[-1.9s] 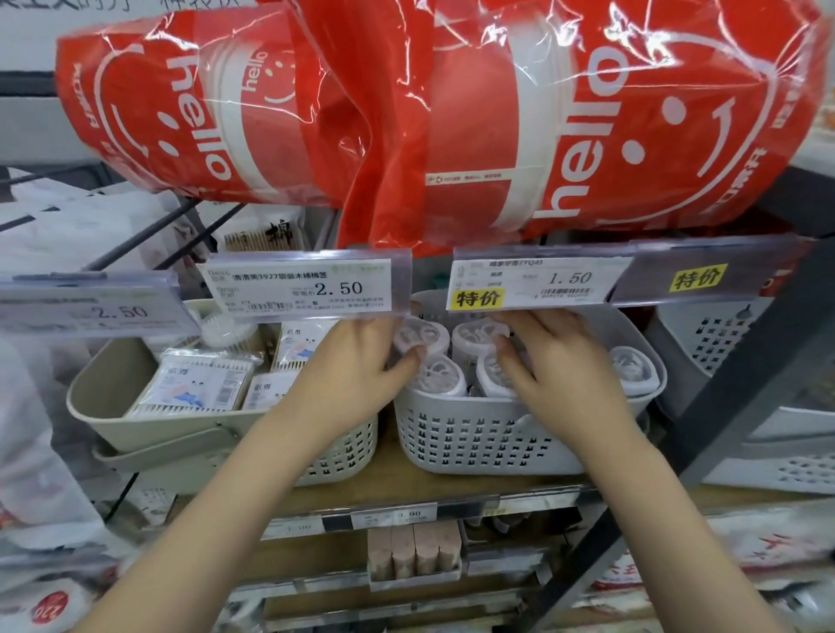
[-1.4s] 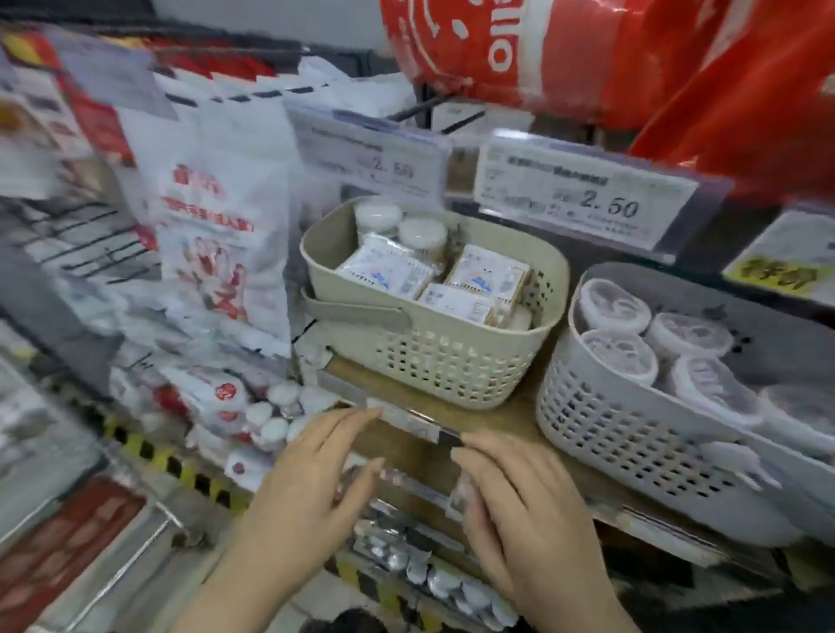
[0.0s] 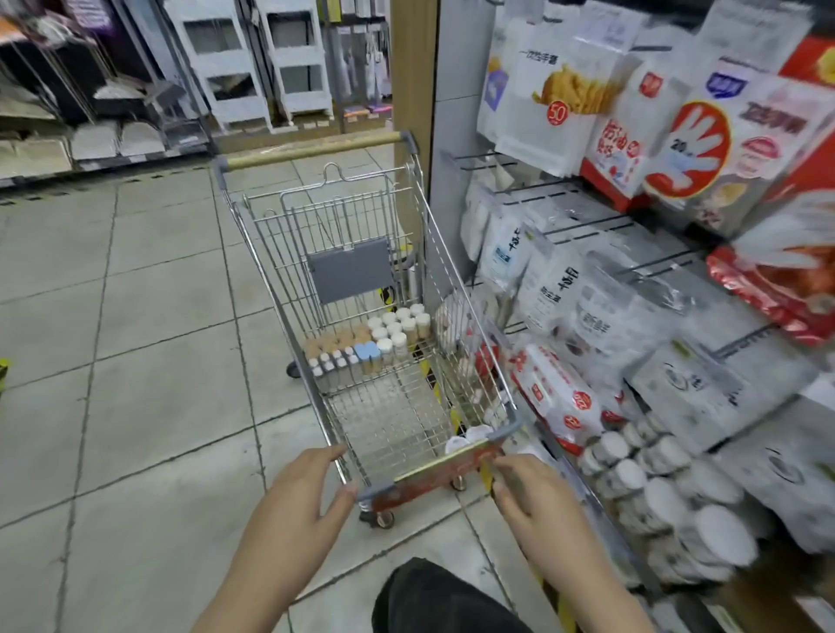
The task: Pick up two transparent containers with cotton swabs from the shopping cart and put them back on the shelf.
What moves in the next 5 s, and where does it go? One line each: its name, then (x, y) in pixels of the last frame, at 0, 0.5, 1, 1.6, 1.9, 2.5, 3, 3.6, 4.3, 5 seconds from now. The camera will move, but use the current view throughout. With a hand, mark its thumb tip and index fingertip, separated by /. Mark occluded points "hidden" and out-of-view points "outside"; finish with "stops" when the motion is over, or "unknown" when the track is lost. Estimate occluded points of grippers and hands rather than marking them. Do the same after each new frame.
white oval plastic container: (455, 445) (455, 445) (455, 445) (456, 444) (451, 441) (412, 396) (394, 316) (397, 346) outside hidden
white oval plastic container: (479, 435) (479, 435) (479, 435) (468, 431) (468, 439) (453, 426) (445, 378) (466, 507) hidden hidden
left hand: (353, 475)/(345, 434) (316, 372)/(317, 354) (375, 380)/(376, 382) (454, 453)/(455, 439) (450, 454)/(452, 442) (408, 399)/(410, 393) (387, 324)/(398, 309) (412, 314)/(420, 325) outside unknown
right hand: (491, 479)/(483, 461) (420, 393)/(421, 384) (455, 407)/(460, 406) (478, 430)/(475, 417) (479, 439)/(477, 422) (451, 429)/(466, 414) (433, 371)/(465, 368) (462, 490)/(510, 499) unknown

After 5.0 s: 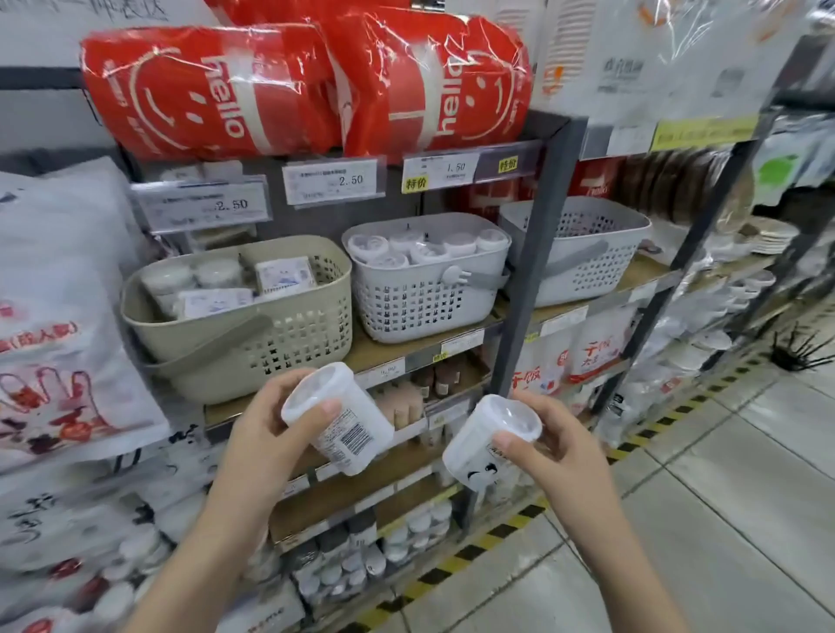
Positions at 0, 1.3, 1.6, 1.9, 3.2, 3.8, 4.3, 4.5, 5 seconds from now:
white oval plastic container: (339, 418) (441, 200) (444, 215) (442, 221) (446, 229) (446, 229) hidden hidden hidden
white oval plastic container: (491, 441) (489, 201) (478, 210) (466, 220) (465, 227) (484, 215) hidden hidden hidden
left hand: (348, 406)/(331, 376) (426, 195)/(412, 173) (438, 205)/(423, 194) (448, 231)/(435, 212) (375, 230)/(379, 235) (401, 290)/(391, 279) outside unknown
right hand: (495, 439)/(504, 398) (469, 207)/(488, 190) (467, 211)/(481, 186) (461, 221)/(464, 212) (462, 238)/(465, 226) (459, 281)/(445, 271) (325, 587)/(290, 583) outside unknown

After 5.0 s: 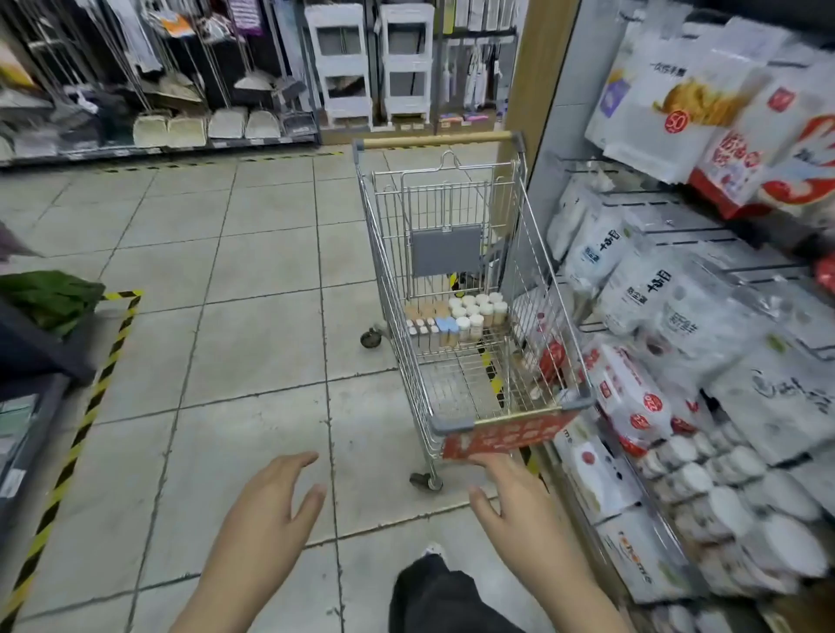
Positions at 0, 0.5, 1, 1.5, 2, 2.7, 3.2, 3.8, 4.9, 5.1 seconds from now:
clear container with blue lid: (442, 329) (442, 329) (442, 329) (442, 329) (442, 329) (439, 329) (441, 331) (445, 340) (505, 288) (530, 342)
clear container with blue lid: (453, 328) (453, 328) (453, 328) (453, 328) (453, 328) (450, 330) (454, 341) (460, 355) (534, 366) (549, 499)
left hand: (323, 477)/(319, 445) (344, 307)/(345, 293) (411, 241)/(422, 238) (429, 281)/(435, 285) (432, 318)/(440, 317) (432, 317)/(445, 317) (445, 327)/(448, 318) (442, 332)/(450, 324) (506, 280)/(504, 271) (531, 324)/(540, 331)
right hand: (468, 480)/(462, 452) (426, 330)/(428, 318) (449, 316)/(456, 313) (446, 315)/(452, 319) (449, 329)/(460, 329) (444, 339)/(454, 336) (454, 339)/(464, 339) (458, 352)/(468, 355) (529, 371)/(538, 363) (542, 484)/(581, 515)

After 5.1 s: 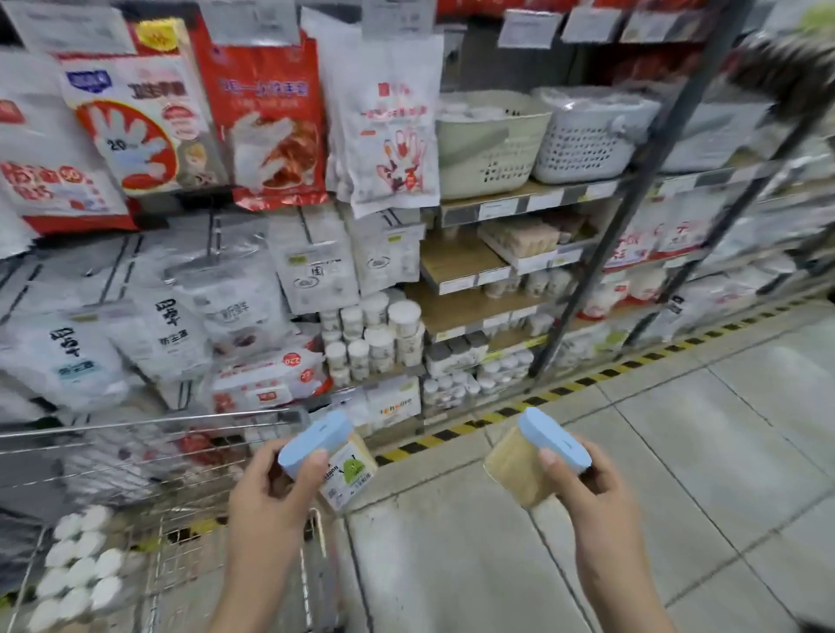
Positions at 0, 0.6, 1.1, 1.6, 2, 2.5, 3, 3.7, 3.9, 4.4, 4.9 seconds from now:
clear container with blue lid: (330, 461) (636, 331) (752, 195) (818, 149) outside (764, 63) (705, 115) (687, 133) (686, 138) (699, 134) (695, 132)
clear container with blue lid: (535, 458) (821, 395) outside outside outside (810, 59) (734, 115) (711, 134) (718, 133) (708, 136) (703, 133)
left hand: (324, 456)/(323, 446) (607, 313)/(600, 320) (737, 189)/(724, 199) (792, 147)/(781, 153) (814, 103)/(798, 109) (743, 58)/(740, 57) (700, 113)/(682, 117) (682, 133)/(660, 140) (687, 141)/(659, 148) (690, 140)/(669, 147) (682, 135)/(668, 146)
right hand: (524, 463)/(540, 432) outside/(800, 383) outside outside outside (799, 60)/(801, 59) (712, 109)/(710, 108) (698, 128)/(689, 126) (707, 137)/(694, 135) (700, 129)/(691, 131) (700, 126)/(686, 131)

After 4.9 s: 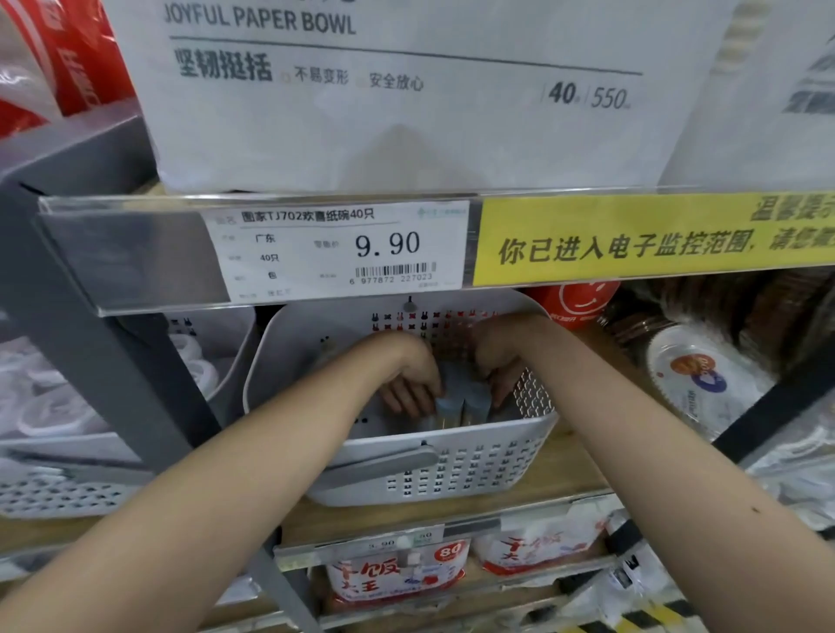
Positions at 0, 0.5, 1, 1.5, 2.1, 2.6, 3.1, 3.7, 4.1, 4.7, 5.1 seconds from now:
clear container with blue lid: (450, 398) (451, 396) (475, 392) (475, 392) hidden hidden hidden hidden hidden hidden hidden
clear container with blue lid: (476, 399) (478, 395) (499, 389) (499, 389) hidden hidden hidden hidden hidden hidden hidden
left hand: (441, 389)/(430, 397) (446, 390)/(429, 402) (438, 352)/(429, 359) outside unknown
right hand: (482, 375)/(475, 368) (482, 351)/(470, 343) (473, 342)/(472, 362) outside unknown

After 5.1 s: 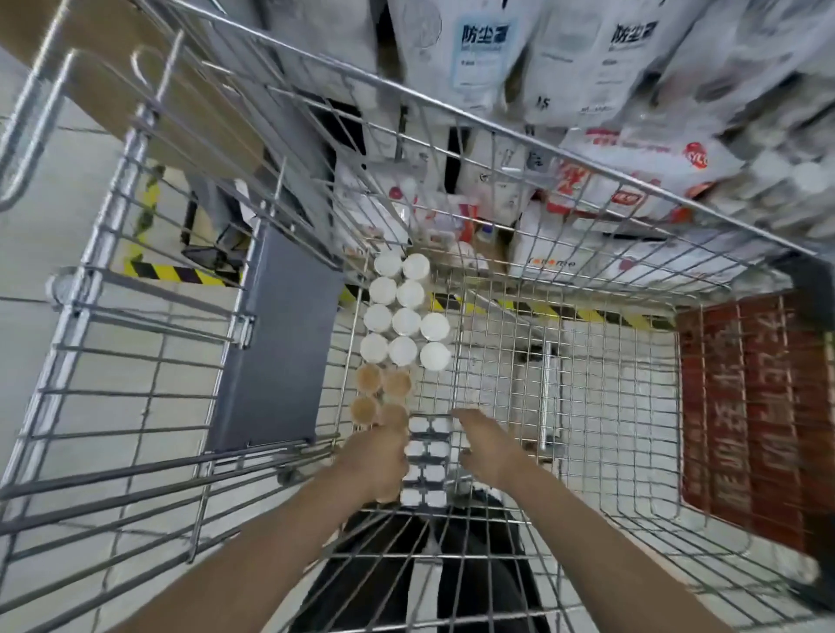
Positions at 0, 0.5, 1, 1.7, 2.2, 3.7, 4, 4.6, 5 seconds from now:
flat clear box with two white caps: (427, 449) (427, 449) (430, 447) (437, 441) (481, 487) hidden hidden hidden hidden
flat clear box with two white caps: (431, 424) (432, 423) (490, 423) (525, 446) outside hidden hidden hidden hidden
left hand: (400, 455)/(401, 445) (393, 453)/(401, 447) (433, 448)/(434, 420) (447, 449)/(441, 428) (499, 510)/(444, 442) unknown
right hand: (465, 454)/(450, 407) (456, 432)/(436, 402) (495, 434)/(500, 413) (527, 460)/(535, 448) outside unknown

